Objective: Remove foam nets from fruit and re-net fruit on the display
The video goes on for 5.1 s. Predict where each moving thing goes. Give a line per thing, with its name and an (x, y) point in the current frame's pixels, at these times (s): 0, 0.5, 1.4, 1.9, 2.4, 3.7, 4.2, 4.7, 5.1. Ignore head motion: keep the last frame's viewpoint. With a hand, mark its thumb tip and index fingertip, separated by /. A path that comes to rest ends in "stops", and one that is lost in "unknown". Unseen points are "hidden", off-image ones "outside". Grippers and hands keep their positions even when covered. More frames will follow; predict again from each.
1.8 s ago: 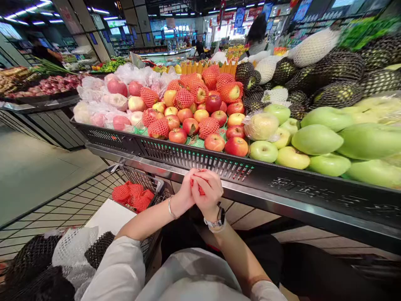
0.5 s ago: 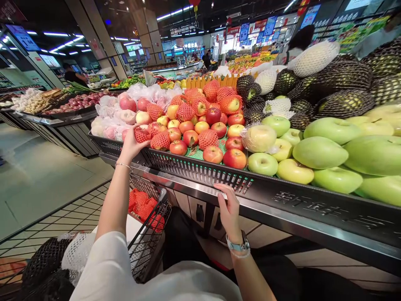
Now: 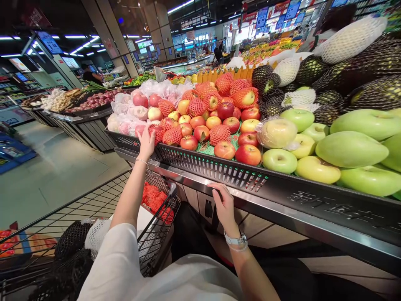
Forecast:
red foam net: hidden hidden hidden hidden (149, 193) (192, 225) (211, 205) (224, 219) (233, 222)
left hand: (155, 131)/(154, 124) (159, 136)/(153, 126) (160, 142)/(153, 121) (143, 168)/(142, 166) (159, 192)/(157, 188) (200, 203)/(200, 208) (209, 234)/(217, 238) (207, 229)/(211, 226) (219, 162)/(214, 147)
right hand: (214, 190)/(208, 187) (205, 197)/(198, 195) (205, 198)/(198, 197) (214, 200)/(208, 199) (211, 202)/(206, 202) (189, 225)/(189, 222) unknown

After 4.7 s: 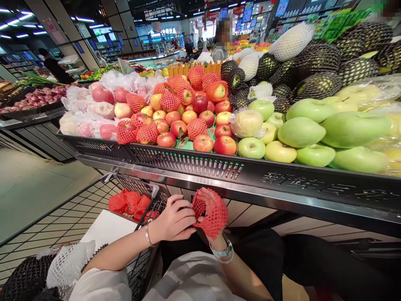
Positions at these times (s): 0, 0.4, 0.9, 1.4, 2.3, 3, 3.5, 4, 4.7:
red foam net: (211, 212) (219, 214) (229, 208) (218, 205) (204, 195) (206, 194) (220, 200) (216, 201) (209, 198)
red-yellow apple: (203, 144) (203, 144) (195, 132) (202, 193) (200, 193) (203, 194) (198, 185) (199, 188) (201, 193)
left hand: (195, 227)/(198, 223) (199, 157)/(193, 142) (203, 138)/(190, 123) (202, 202)/(199, 184) (192, 181)/(200, 179) (197, 183)/(206, 192) (191, 177)/(204, 186) (192, 179)/(207, 186) (194, 186)/(203, 189)
right hand: (197, 217)/(202, 190) (199, 226)/(209, 194) (210, 208)/(223, 188) (202, 207)/(209, 183) (199, 200)/(203, 184) (206, 200)/(205, 196) (207, 202)/(204, 196) (211, 200)/(207, 190) (202, 204)/(194, 189)

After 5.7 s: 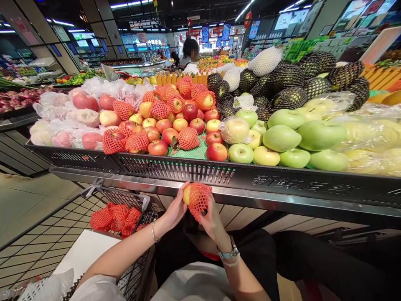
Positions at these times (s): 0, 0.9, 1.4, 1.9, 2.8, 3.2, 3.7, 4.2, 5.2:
red foam net: (199, 201) (198, 204) (198, 203) (197, 208) (201, 214) (200, 215) (192, 145) (201, 148) (202, 149)
red-yellow apple: (194, 197) (197, 203) (198, 203) (196, 207) (201, 214) (200, 215) (192, 145) (201, 148) (203, 150)
left hand: (183, 188)/(191, 182) (191, 200)/(195, 191) (184, 196)/(185, 189) (193, 214)/(197, 191) (195, 205)/(208, 207) (203, 221)/(206, 205) (188, 161)/(185, 136) (190, 146)/(208, 141) (141, 217)/(138, 214)
right hand: (195, 210)/(200, 192) (197, 213)/(201, 194) (200, 212)/(207, 194) (193, 216)/(203, 196) (207, 230)/(204, 188) (209, 210)/(199, 205) (213, 203)/(206, 196) (210, 204)/(203, 202) (205, 207)/(199, 206)

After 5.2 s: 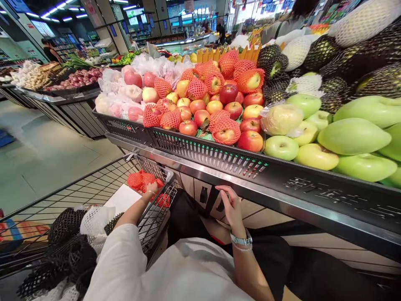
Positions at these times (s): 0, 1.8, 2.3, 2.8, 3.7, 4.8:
red foam net: hidden (250, 207) (260, 205) (248, 200) (229, 193) (223, 180)
large red apple: (250, 142) (250, 142) (253, 139) (238, 167) (221, 188) (220, 179)
left hand: (163, 186)/(161, 182) (239, 174)/(246, 165) (259, 146)/(246, 131) (229, 164)/(234, 153) (226, 191)/(226, 180) (219, 177)/(220, 169)
right hand: (223, 192)/(216, 189) (249, 197)/(241, 185) (266, 201)/(259, 183) unknown

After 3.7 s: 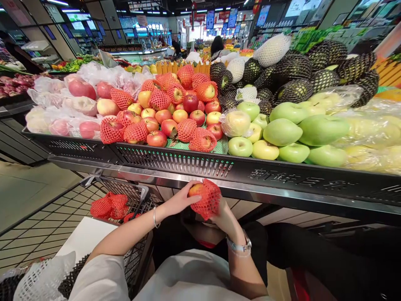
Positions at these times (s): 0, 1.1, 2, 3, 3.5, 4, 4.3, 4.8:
red foam net: (207, 199) (199, 188) (202, 185) (202, 185) (207, 190) (196, 192) (200, 197) (209, 107)
large red apple: (199, 196) (196, 187) (202, 184) (202, 184) (207, 189) (196, 191) (201, 197) (209, 107)
left hand: (204, 198)/(203, 186) (195, 187)/(196, 177) (190, 178)/(205, 188) (191, 181)/(204, 181) (193, 180)/(204, 192) (204, 208)/(195, 177) (206, 212)/(197, 182) (200, 123)/(216, 93)
right hand: (202, 206)/(202, 191) (216, 198)/(216, 185) (212, 196)/(216, 181) (219, 197)/(226, 178) (201, 197)/(215, 177) (205, 203)/(208, 180) (215, 197)/(215, 183) (207, 194)/(200, 190)

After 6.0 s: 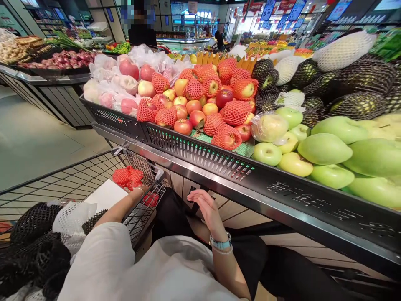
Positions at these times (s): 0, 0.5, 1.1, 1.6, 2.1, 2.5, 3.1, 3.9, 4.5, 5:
red foam net: hidden hidden (191, 190) (203, 195) (217, 194) (220, 193) (215, 197) (210, 190) (205, 187) (204, 184)
red-yellow apple: (183, 127) (183, 127) (183, 127) (183, 127) (186, 125) (195, 142) (206, 183) (209, 189) (207, 188) (204, 184)
right hand: (198, 197)/(192, 194) (203, 193)/(196, 192) (197, 196)/(196, 192) (209, 191)/(203, 182) (225, 189)/(217, 179) (214, 196)/(222, 178) (201, 203)/(217, 182) (205, 196)/(211, 180) (203, 195)/(208, 181) (203, 192)/(210, 179)

